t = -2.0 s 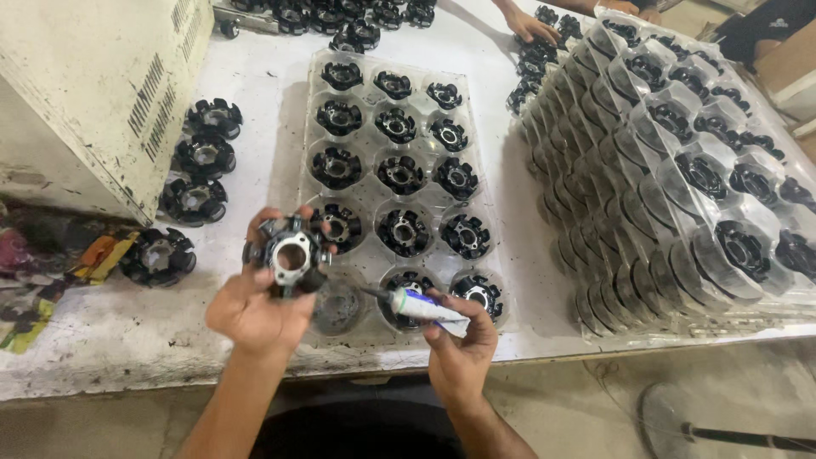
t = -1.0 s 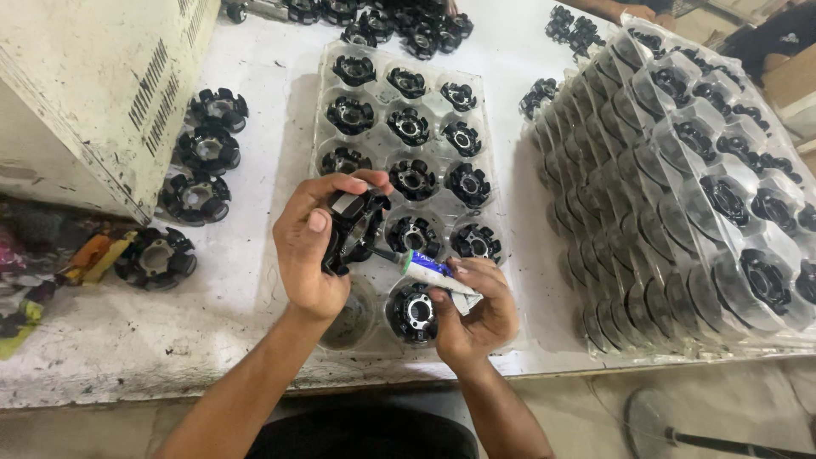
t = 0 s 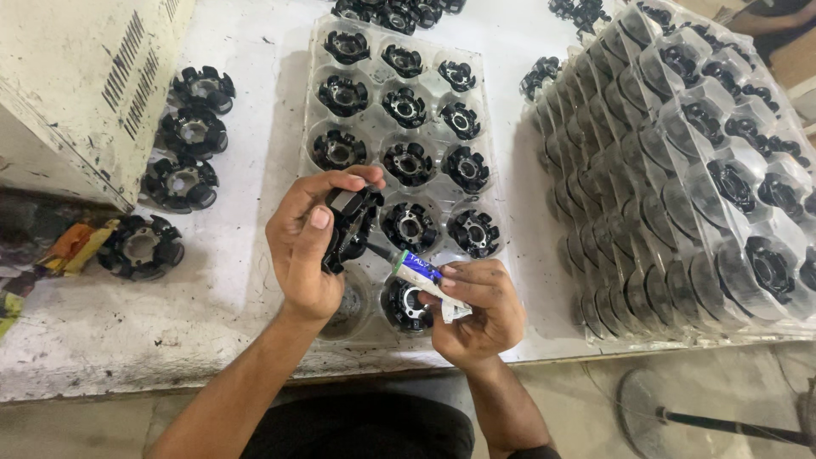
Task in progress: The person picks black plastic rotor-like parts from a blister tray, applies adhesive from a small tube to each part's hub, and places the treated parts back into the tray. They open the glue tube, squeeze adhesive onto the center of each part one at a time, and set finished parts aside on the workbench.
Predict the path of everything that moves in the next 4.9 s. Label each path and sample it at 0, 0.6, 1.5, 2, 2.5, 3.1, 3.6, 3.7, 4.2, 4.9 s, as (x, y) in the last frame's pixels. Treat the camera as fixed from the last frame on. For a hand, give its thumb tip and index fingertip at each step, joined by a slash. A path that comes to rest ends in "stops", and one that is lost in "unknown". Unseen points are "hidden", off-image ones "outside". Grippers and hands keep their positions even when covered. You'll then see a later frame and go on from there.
white and blue glue tube: (423, 274) (430, 273) (417, 285) (413, 283) (447, 339) (411, 306) (398, 249) (401, 252) (433, 279) (469, 261)
black rotor part with metal hub: (349, 227) (336, 226) (337, 241) (330, 239) (341, 296) (331, 260) stops
black rotor part with metal hub: (332, 219) (332, 219) (332, 219) (332, 219) (332, 219) (332, 219) (332, 219) (332, 219) (337, 177) (326, 181)
left hand: (322, 210)/(355, 185) (282, 204)/(330, 176) (292, 219)/(336, 203) (283, 218)/(332, 204) (335, 263)/(342, 267) (341, 260)/(347, 253) (335, 205)/(345, 201) (333, 192)/(345, 186) (350, 195)/(332, 180) (293, 225)/(295, 143)
right hand: (426, 283)/(449, 284) (428, 286)/(457, 288) (417, 297)/(442, 301) (416, 297)/(443, 300) (442, 345)/(464, 345) (407, 322)/(423, 318) (404, 266)/(410, 256) (406, 266)/(418, 258) (435, 289)/(454, 279) (474, 282)/(495, 267)

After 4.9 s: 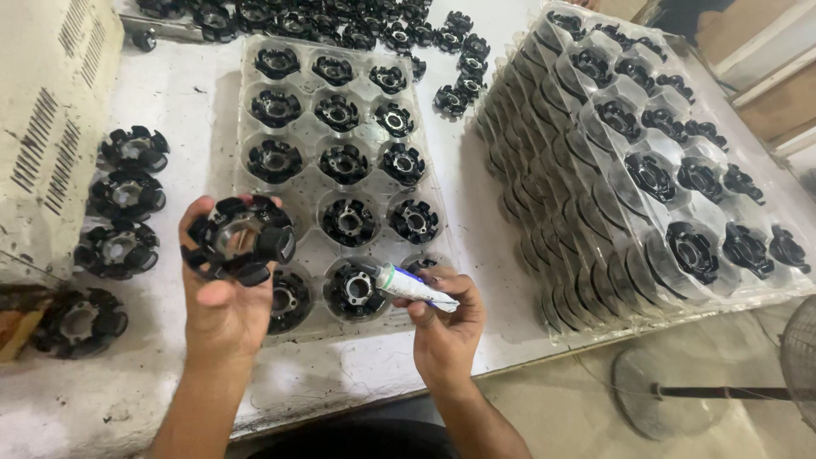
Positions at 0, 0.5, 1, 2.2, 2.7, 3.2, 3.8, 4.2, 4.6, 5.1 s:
white and blue glue tube: (411, 287) (380, 327) (380, 318) (382, 317) (384, 314) (412, 292) (450, 279) (451, 260) (414, 237) (403, 280)
black rotor part with metal hub: (238, 238) (277, 275) (280, 283) (278, 284) (274, 277) (268, 207) (273, 219) stops
black rotor part with metal hub: (348, 221) (348, 221) (348, 221) (348, 221) (348, 221) (348, 221) (361, 220) (351, 218) (289, 179) (322, 233)
left hand: (204, 290)/(208, 204) (235, 275)/(282, 236) (274, 278)/(306, 241) (249, 275)/(294, 246) (248, 265)/(293, 243) (238, 181)/(265, 177) (363, 234)/(353, 218) (343, 217)/(344, 216) (230, 170)/(281, 136) (287, 224)/(320, 193)
right hand: (417, 307)/(436, 289) (379, 343)/(411, 338) (378, 330)/(401, 330) (384, 331)/(409, 335) (385, 325)/(410, 331) (410, 305)/(438, 302) (453, 294)/(478, 285) (451, 274)/(472, 261) (418, 253)/(437, 238) (401, 292)/(427, 290)

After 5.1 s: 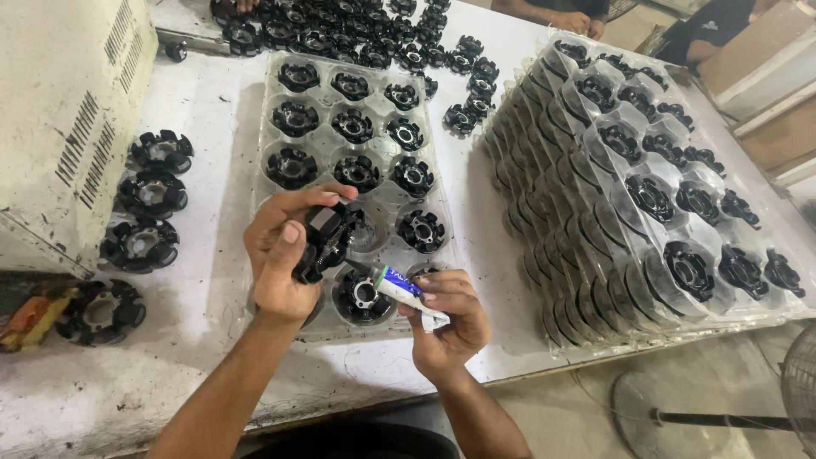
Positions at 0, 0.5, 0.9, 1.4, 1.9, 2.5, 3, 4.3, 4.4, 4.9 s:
white and blue glue tube: (403, 289) (397, 291) (401, 292) (408, 283) (405, 296) (401, 305) (444, 302) (432, 273) (419, 282) (418, 296)
black rotor part with metal hub: (329, 240) (333, 246) (331, 248) (320, 247) (329, 258) (330, 263) (373, 233) (382, 235) stops
black rotor part with metal hub: (363, 295) (363, 295) (363, 295) (363, 295) (363, 295) (363, 295) (363, 295) (324, 217) (335, 224) (357, 250)
left hand: (295, 229)/(328, 201) (308, 237)/(338, 210) (303, 234)/(335, 209) (267, 232)/(305, 206) (278, 237)/(323, 222) (278, 237)/(323, 226) (366, 192)/(369, 189) (283, 209)/(318, 160) (297, 205)/(334, 173) (360, 250)/(371, 220)
right hand: (401, 301)/(426, 300) (394, 301)/(419, 305) (398, 303)/(421, 308) (406, 296)/(434, 300) (405, 304)/(429, 312) (402, 314)/(425, 320) (442, 318)/(471, 319) (432, 287)/(457, 280) (421, 296)/(446, 292) (415, 305)/(443, 309)

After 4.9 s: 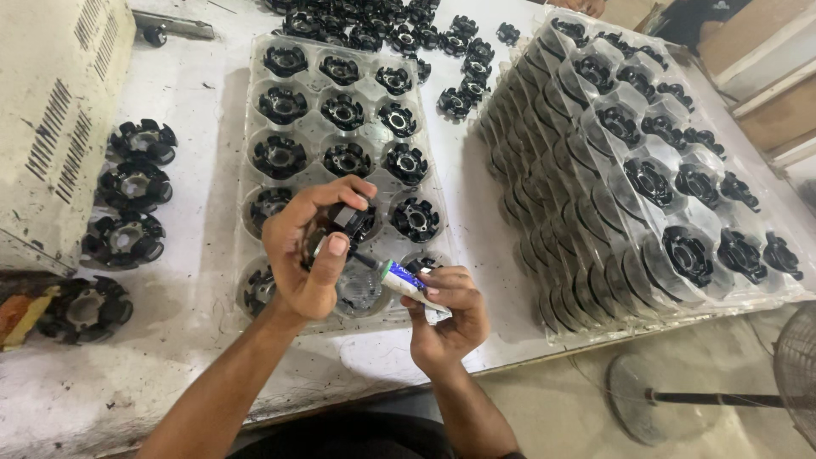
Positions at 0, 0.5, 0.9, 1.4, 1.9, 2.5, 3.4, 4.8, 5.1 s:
white and blue glue tube: (407, 283) (405, 284) (407, 288) (405, 295) (416, 300) (412, 297) (435, 317) (421, 330) (440, 331)
black rotor part with metal hub: (334, 235) (337, 233) (331, 238) (325, 248) (329, 254) (332, 255) (348, 274) (349, 282) (340, 255)
left hand: (341, 235)/(353, 204) (338, 239)/(354, 208) (328, 237)/(346, 206) (266, 238)/(307, 207) (272, 239)/(317, 211) (275, 234)/(322, 214) (354, 298)/(356, 247) (348, 301)/(355, 256) (305, 237)/(328, 216)
right hand: (404, 291)/(431, 295) (407, 296)/(429, 299) (408, 301)/(430, 306) (406, 306)/(432, 307) (410, 307)/(443, 316) (405, 306)/(437, 316) (433, 328)/(463, 329) (419, 338)/(446, 346) (439, 343)/(468, 345)

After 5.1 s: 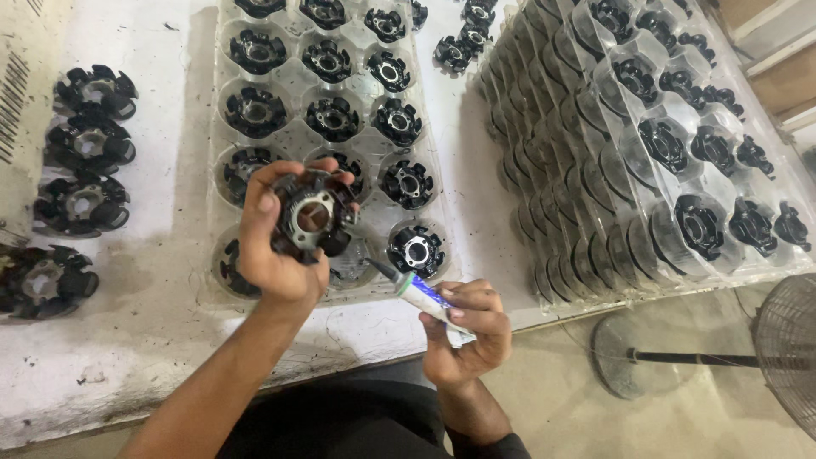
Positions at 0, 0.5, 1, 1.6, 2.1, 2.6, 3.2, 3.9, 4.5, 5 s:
white and blue glue tube: (427, 298) (494, 281) (504, 279) (442, 250) (420, 243) (399, 246) (397, 256) (397, 261) (403, 264) (400, 267)
black rotor part with metal hub: (312, 215) (355, 255) stops
black rotor part with metal hub: (416, 250) (416, 250) (434, 258) (409, 261) (339, 188) (329, 193) (322, 204) (294, 202) (313, 206) (317, 202)
left hand: (275, 195)/(302, 171) (337, 246)/(358, 229) (450, 287)/(419, 252) (408, 291)/(366, 219) (304, 169)/(334, 148) (318, 187)/(345, 159) (321, 197)/(345, 168) (251, 180)/(307, 156) (264, 192)/(314, 178) (267, 189)/(319, 178)
right hand: (427, 311)/(457, 314) (495, 295)/(524, 296) (509, 290)/(534, 289) (439, 263)/(455, 250) (414, 257)/(442, 258) (397, 257)/(425, 261) (399, 265)/(417, 273) (398, 268)/(418, 277) (402, 271)/(423, 283) (404, 275)/(420, 283)

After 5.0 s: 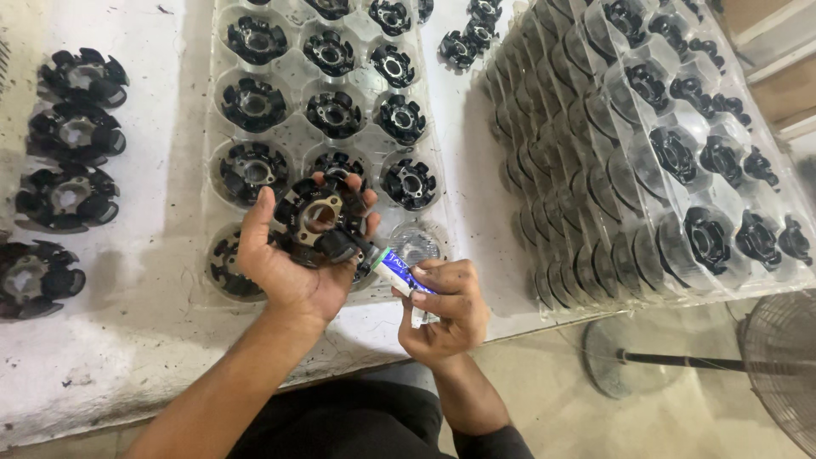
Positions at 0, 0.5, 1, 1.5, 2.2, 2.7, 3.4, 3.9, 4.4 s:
white and blue glue tube: (400, 274) (498, 285) (516, 264) (514, 247) (449, 277) (435, 242) (436, 226) (389, 262) (388, 291)
black rotor part with metal hub: (319, 218) (435, 253) stops
black rotor part with metal hub: (408, 182) (408, 182) (422, 187) (434, 205) (347, 220) (375, 262) (394, 256) (312, 218) (325, 245)
left hand: (261, 189)/(317, 178) (425, 220)/(426, 216) (442, 215)/(410, 187) (434, 229)/(418, 209) (308, 245)/(333, 179) (319, 245)/(358, 225) (349, 265)/(361, 200) (275, 199)/(308, 173) (303, 235)/(327, 201)
right hand: (404, 282)/(421, 292) (491, 297)/(526, 308) (514, 279)/(542, 281) (515, 263)/(536, 259) (446, 293)/(473, 292) (434, 260)/(461, 259) (442, 240)/(449, 231) (385, 275)/(417, 276) (386, 297)/(412, 309)

